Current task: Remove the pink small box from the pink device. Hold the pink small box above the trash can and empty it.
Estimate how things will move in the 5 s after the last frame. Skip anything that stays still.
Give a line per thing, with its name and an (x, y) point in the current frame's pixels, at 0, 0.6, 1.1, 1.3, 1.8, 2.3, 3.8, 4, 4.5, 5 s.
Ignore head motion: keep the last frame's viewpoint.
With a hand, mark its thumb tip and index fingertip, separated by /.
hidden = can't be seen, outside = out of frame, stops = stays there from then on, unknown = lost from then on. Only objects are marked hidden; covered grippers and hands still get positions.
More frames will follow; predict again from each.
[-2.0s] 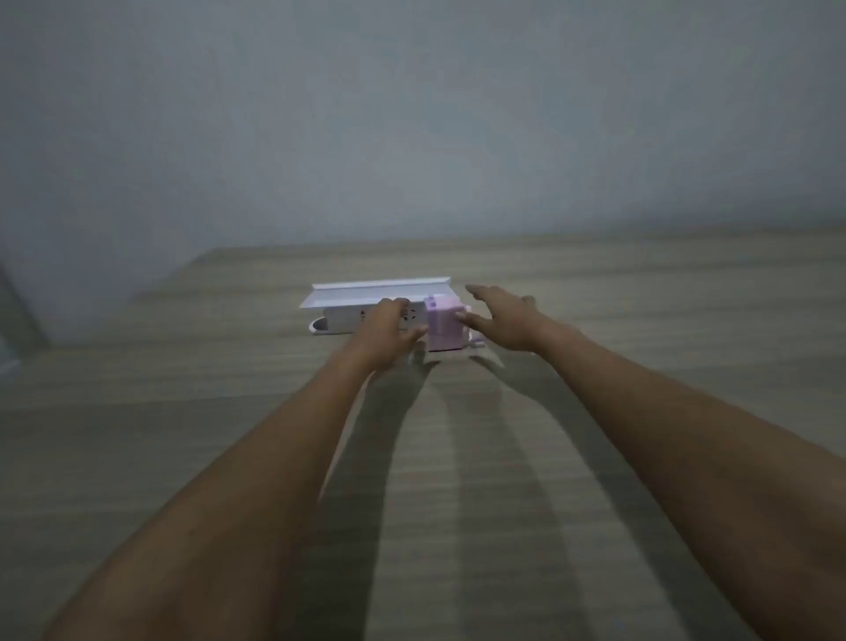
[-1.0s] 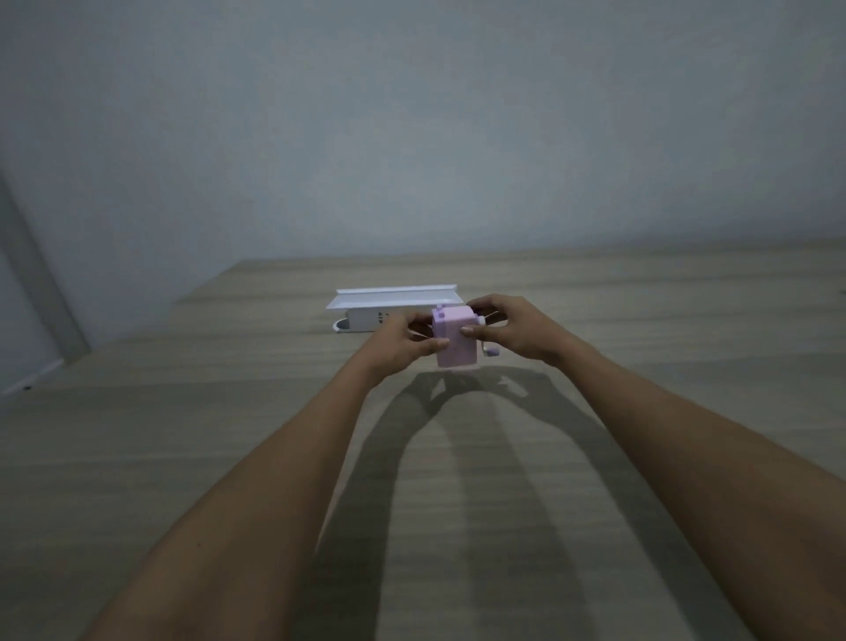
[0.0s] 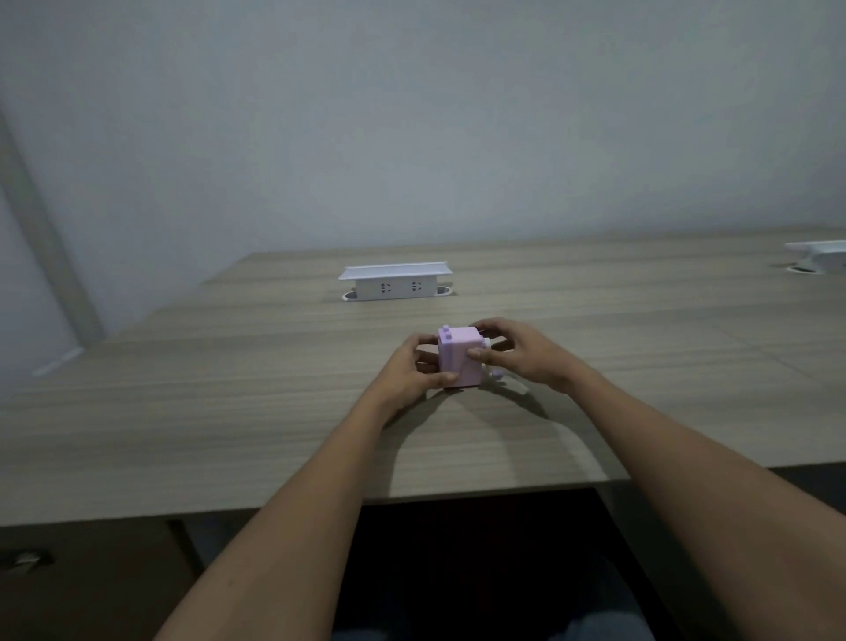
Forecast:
small pink shavings box: hidden (424, 371) (393, 317) (447, 290) (698, 309) outside outside outside outside outside
left hand: (455, 383)/(440, 348) (414, 383)/(402, 355) (382, 334)/(371, 302) (438, 308)/(426, 270) (691, 326)/(667, 285) outside outside outside outside outside
right hand: (473, 354)/(472, 331) (473, 353)/(471, 332) (465, 331)/(472, 291) (484, 311)/(491, 266) (726, 330)/(721, 294) outside outside outside outside outside

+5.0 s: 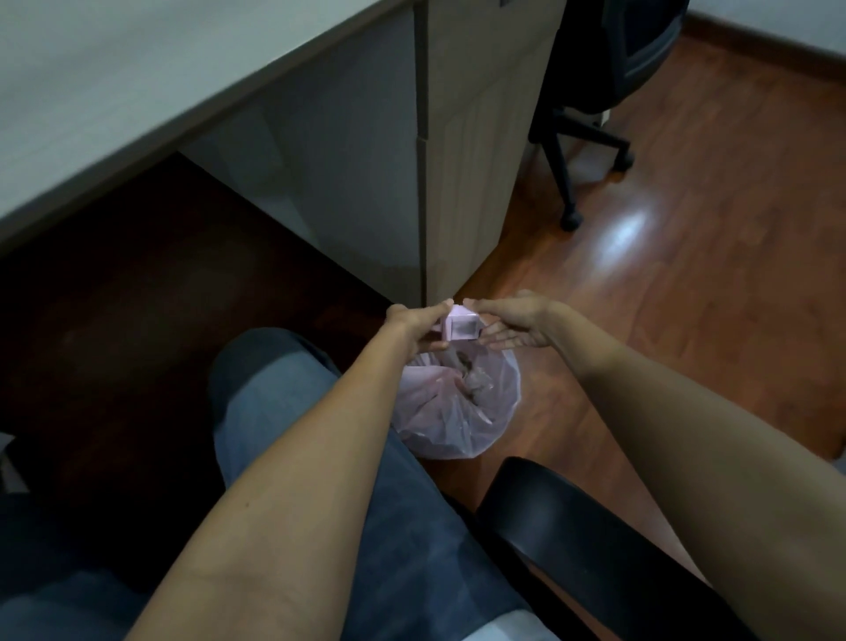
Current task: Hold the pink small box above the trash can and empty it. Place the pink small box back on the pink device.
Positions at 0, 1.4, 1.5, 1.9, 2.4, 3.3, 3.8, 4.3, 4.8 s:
small pink shavings box: (461, 322) outside outside outside hidden outside outside outside hidden
left hand: (457, 304)/(436, 318) outside outside outside unknown
right hand: (462, 303)/(478, 321) (502, 8)/outside outside outside unknown

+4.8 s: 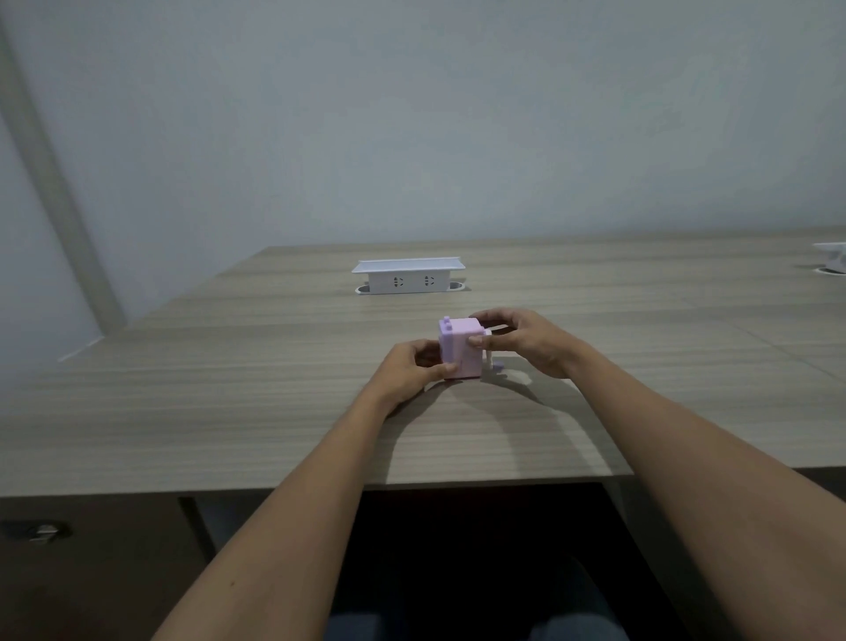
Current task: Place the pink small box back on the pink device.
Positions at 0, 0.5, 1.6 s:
pink pencil sharpener: (463, 346) (467, 337) (466, 284)
left hand: (451, 372)/(447, 353) (462, 340)/(454, 321) (464, 287)/(454, 276)
right hand: (474, 344)/(471, 325) (482, 351)/(476, 333) (475, 293)/(476, 276)

